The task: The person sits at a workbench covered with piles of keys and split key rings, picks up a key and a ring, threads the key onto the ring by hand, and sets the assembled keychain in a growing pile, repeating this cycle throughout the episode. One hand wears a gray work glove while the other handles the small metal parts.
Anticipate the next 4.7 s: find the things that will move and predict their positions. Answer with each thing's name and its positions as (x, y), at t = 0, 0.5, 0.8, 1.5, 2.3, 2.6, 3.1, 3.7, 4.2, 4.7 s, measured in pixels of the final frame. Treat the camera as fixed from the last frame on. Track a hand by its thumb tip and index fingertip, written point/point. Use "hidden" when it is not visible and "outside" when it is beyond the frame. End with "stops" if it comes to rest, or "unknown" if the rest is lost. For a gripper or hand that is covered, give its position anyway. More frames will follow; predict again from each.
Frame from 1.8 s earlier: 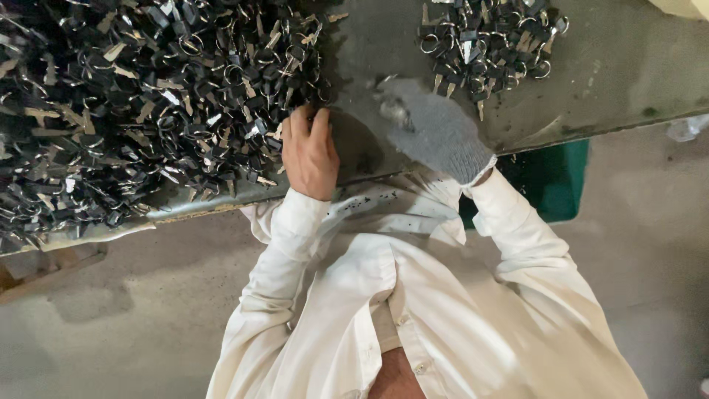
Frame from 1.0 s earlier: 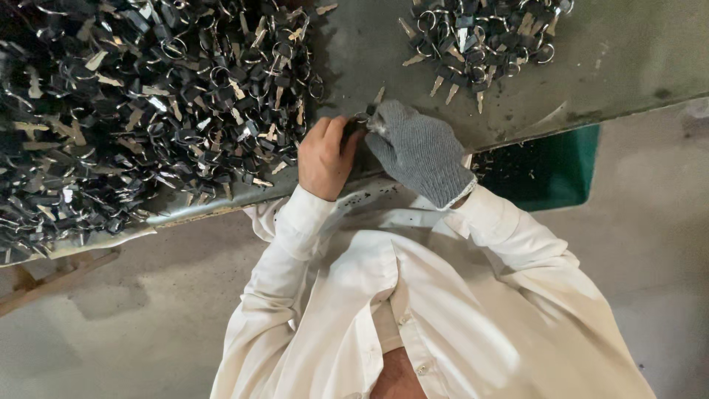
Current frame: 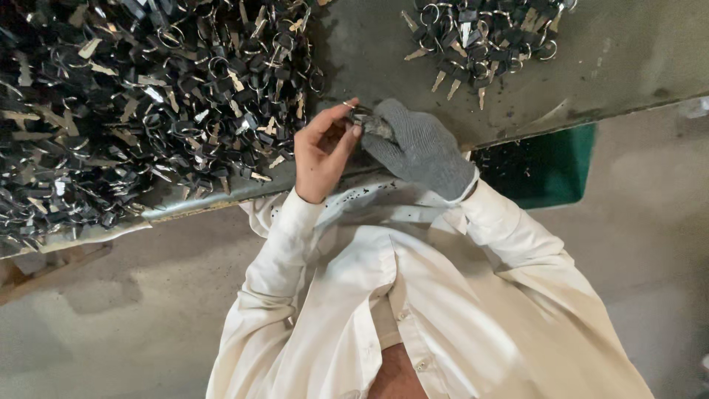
small blade with wrapped handle: (377, 126) (396, 110) (375, 125) (373, 125) (378, 114) (379, 128) (397, 98) (417, 92) (392, 101) (382, 99)
black-headed keys on a ring: (358, 114) (372, 125) (359, 104) (361, 105) (350, 97) (361, 111) (367, 99) hidden hidden hidden
left hand: (355, 130)/(352, 106) (359, 131)/(364, 113) (349, 126)/(348, 112) (348, 129)/(349, 115) (348, 128)/(348, 99) (356, 126)/(361, 98) (368, 138)/(368, 112) (351, 133)/(359, 102) (358, 121)/(358, 108) (356, 123)/(353, 108)
right hand: (367, 138)/(380, 113) (383, 132)/(390, 96) (370, 135)/(386, 119) (372, 132)/(388, 116) (370, 126)/(383, 104) (370, 137)/(376, 104) (384, 112)/(399, 90) (407, 102)/(423, 73) (382, 123)/(391, 87) (383, 109)/(391, 85)

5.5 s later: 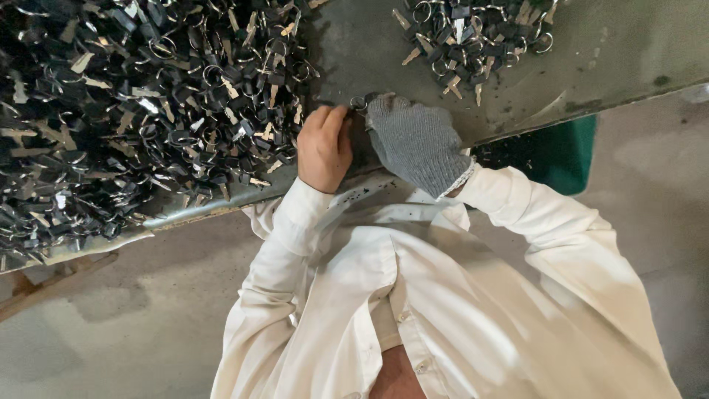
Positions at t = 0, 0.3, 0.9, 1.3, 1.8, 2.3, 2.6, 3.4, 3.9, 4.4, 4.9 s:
small blade with wrapped handle: (369, 120) (368, 117) (369, 124) (368, 122) (375, 123) (375, 127) (376, 133) (369, 127) (386, 121) (375, 119) (391, 92)
left hand: (343, 127)/(345, 109) (342, 136)/(345, 111) (342, 140)/(345, 122) (343, 136)/(346, 116) (352, 125)/(354, 101) (351, 128)/(351, 101) (355, 134)/(357, 105) (351, 135)/(353, 107) (359, 121)/(364, 98) (347, 131)/(349, 116) (352, 127)/(355, 107)
right hand: (376, 130)/(386, 112) (371, 131)/(378, 113) (367, 130)/(380, 117) (367, 127)/(382, 111) (367, 136)/(374, 111) (367, 140)/(380, 117) (365, 145)/(376, 124) (372, 132)/(378, 117) (377, 134)/(387, 108) (370, 127)/(384, 112) (377, 107)/(394, 84)

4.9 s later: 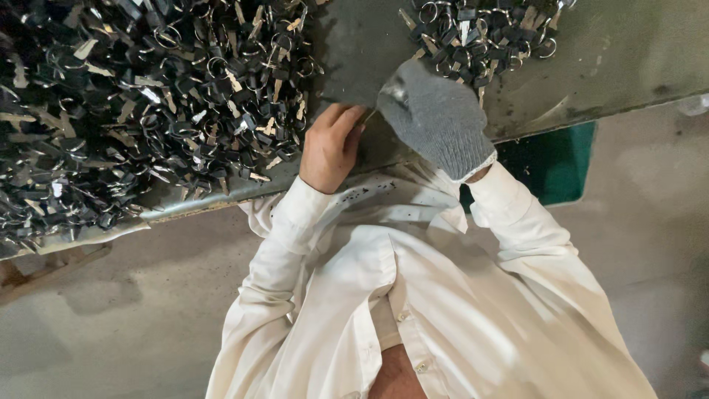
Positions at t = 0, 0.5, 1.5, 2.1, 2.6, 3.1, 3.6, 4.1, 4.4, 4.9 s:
small blade with wrapped handle: (394, 92) (403, 85) (402, 96) (373, 122) (372, 121) (367, 128) (372, 125) (380, 128) (401, 112) (383, 122)
black-headed keys on a ring: hidden hidden (372, 109) (364, 103) (365, 103) (361, 102) (359, 97) (354, 111) (368, 117) (368, 108)
left hand: (354, 125)/(358, 106) (338, 116)/(335, 89) (358, 118)/(357, 108) (348, 131)/(348, 115) (346, 133)/(350, 116) (349, 130)/(348, 102) (348, 124)/(344, 98) (354, 131)/(349, 102) (351, 143)/(354, 111) (357, 131)/(352, 119)
right hand: (380, 107)/(397, 84) (387, 100)/(408, 71) (386, 111)/(400, 79) (370, 132)/(385, 116) (373, 130)/(381, 112) (374, 131)/(382, 109) (370, 136)/(378, 109) (371, 141)/(383, 116) (382, 138)/(398, 96) (379, 132)/(392, 110)

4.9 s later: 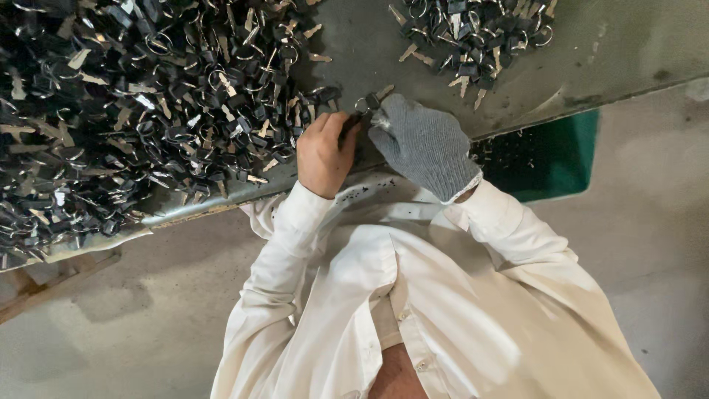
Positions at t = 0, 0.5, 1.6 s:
small blade with wrapped handle: (379, 120) (374, 118) (366, 133)
right hand: (375, 130)/(387, 107) (376, 129)/(385, 109) (371, 141)/(379, 119)

